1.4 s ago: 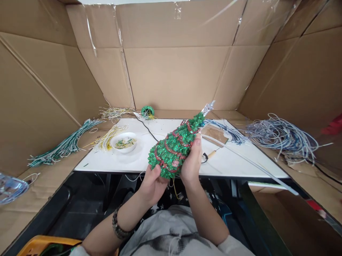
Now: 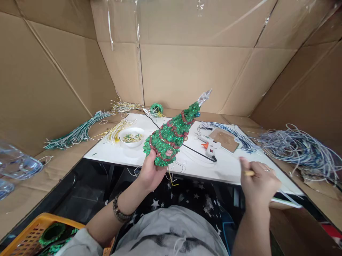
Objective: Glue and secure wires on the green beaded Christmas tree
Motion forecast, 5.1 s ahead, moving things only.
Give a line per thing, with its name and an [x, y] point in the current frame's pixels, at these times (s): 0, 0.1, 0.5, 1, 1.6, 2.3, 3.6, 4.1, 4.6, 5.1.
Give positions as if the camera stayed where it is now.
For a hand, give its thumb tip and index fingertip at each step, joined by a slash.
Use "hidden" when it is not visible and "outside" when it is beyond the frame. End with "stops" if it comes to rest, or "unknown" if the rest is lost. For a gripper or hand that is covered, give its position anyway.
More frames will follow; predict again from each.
wooden-handled awl: [250, 173] [271, 180] [223, 168] [218, 159] [217, 153] [220, 159] [220, 163] [221, 164] [218, 165] [219, 166]
left hand: [154, 146]/[165, 133] [156, 147]/[165, 134] [161, 149]/[166, 137] [160, 149]/[166, 138] [160, 147]/[167, 137] [162, 149]/[168, 137] [160, 149]/[166, 136] [160, 148]/[169, 137] [160, 148]/[169, 137] [161, 149]/[172, 140]
right hand: [243, 160]/[241, 169] [292, 171]/[247, 168] [247, 171]/[199, 156] [239, 154]/[197, 152] [243, 145]/[197, 150] [246, 154]/[197, 156] [248, 162]/[196, 157] [259, 170]/[200, 159] [249, 174]/[194, 158] [252, 174]/[196, 159]

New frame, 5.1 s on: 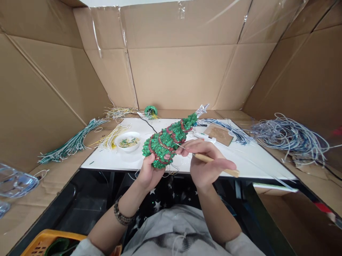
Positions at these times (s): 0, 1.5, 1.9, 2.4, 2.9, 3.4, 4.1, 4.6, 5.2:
wooden-handled awl: [210, 161] [210, 165] [212, 163] [209, 168] [210, 167] [211, 157] [209, 153] [209, 169] [210, 156]
left hand: [156, 151]/[166, 141] [164, 157]/[168, 144] [164, 157]/[167, 145] [165, 156]/[168, 142] stops
right hand: [236, 165]/[188, 156] [217, 158]/[185, 157] [219, 155]/[185, 157] [220, 168]/[184, 158] [215, 163]/[183, 157] [226, 146]/[188, 154] [218, 141]/[188, 154] [208, 157]/[183, 158] [209, 140]/[189, 151]

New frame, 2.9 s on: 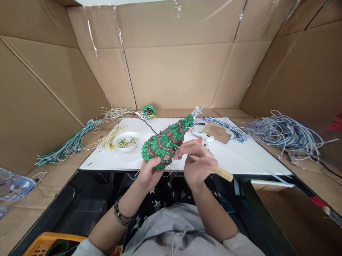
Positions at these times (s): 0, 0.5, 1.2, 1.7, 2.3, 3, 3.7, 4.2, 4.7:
wooden-handled awl: [207, 165] [208, 155] [205, 151] [206, 167] [207, 154] [197, 149] [203, 166] [200, 155] [200, 156]
left hand: [162, 155]/[166, 142] [161, 155]/[165, 145] [161, 156]/[165, 143] [162, 156]/[163, 143] [160, 154]/[161, 141] [159, 157]/[159, 142] [158, 156]/[160, 142] [158, 158]/[162, 150] [156, 157]/[162, 146]
right hand: [211, 161]/[181, 156] [221, 144]/[185, 152] [214, 139]/[185, 153] [205, 156]/[180, 157] [206, 138]/[186, 150] [195, 132]/[185, 147] [192, 148]/[177, 155] [193, 140]/[179, 153] [193, 142]/[181, 156]

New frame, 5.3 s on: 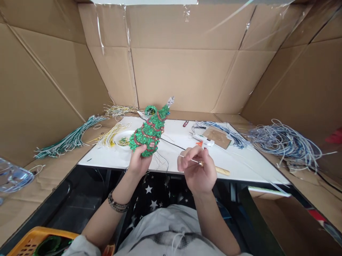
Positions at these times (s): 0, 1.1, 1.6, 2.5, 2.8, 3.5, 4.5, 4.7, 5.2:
green beaded Christmas tree: [150, 133] [157, 136] [156, 137] stops
wooden-handled awl: hidden hidden hidden hidden [188, 143] [184, 143] [170, 159] stops
left hand: [147, 143]/[146, 130] [154, 144]/[154, 137] [154, 145]/[154, 138] [154, 145]/[156, 141] [154, 145]/[153, 138] [152, 145]/[152, 136] stops
right hand: [205, 148]/[189, 162] [203, 154]/[183, 163] [206, 150]/[183, 144] [178, 136]/[163, 154] [180, 127]/[175, 129] [183, 142]/[177, 142] [187, 153]/[176, 148] [187, 152]/[175, 145] [178, 157]/[166, 147]

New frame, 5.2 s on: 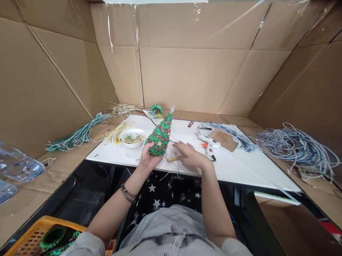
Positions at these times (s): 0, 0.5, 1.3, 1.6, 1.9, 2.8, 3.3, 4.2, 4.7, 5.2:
right hand: [183, 157]/[171, 147] [167, 153]/[167, 156] [185, 123]/[178, 127] [178, 134]/[175, 141] [171, 147]/[171, 159] [177, 125]/[175, 130] [213, 119]/[216, 131] [189, 148]/[191, 149] [192, 114]/[191, 118] [181, 160]/[185, 166]

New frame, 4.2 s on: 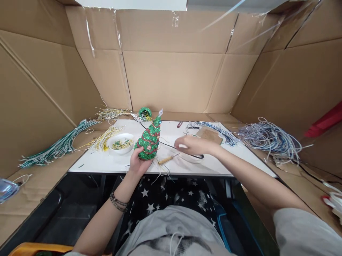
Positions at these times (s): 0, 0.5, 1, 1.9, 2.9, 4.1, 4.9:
right hand: [177, 149]/[180, 150] [177, 116]/[177, 120] [166, 162]/[170, 167] [230, 111]/[228, 114] [214, 118]/[216, 120] [212, 111]/[216, 116] [167, 141]/[168, 134]

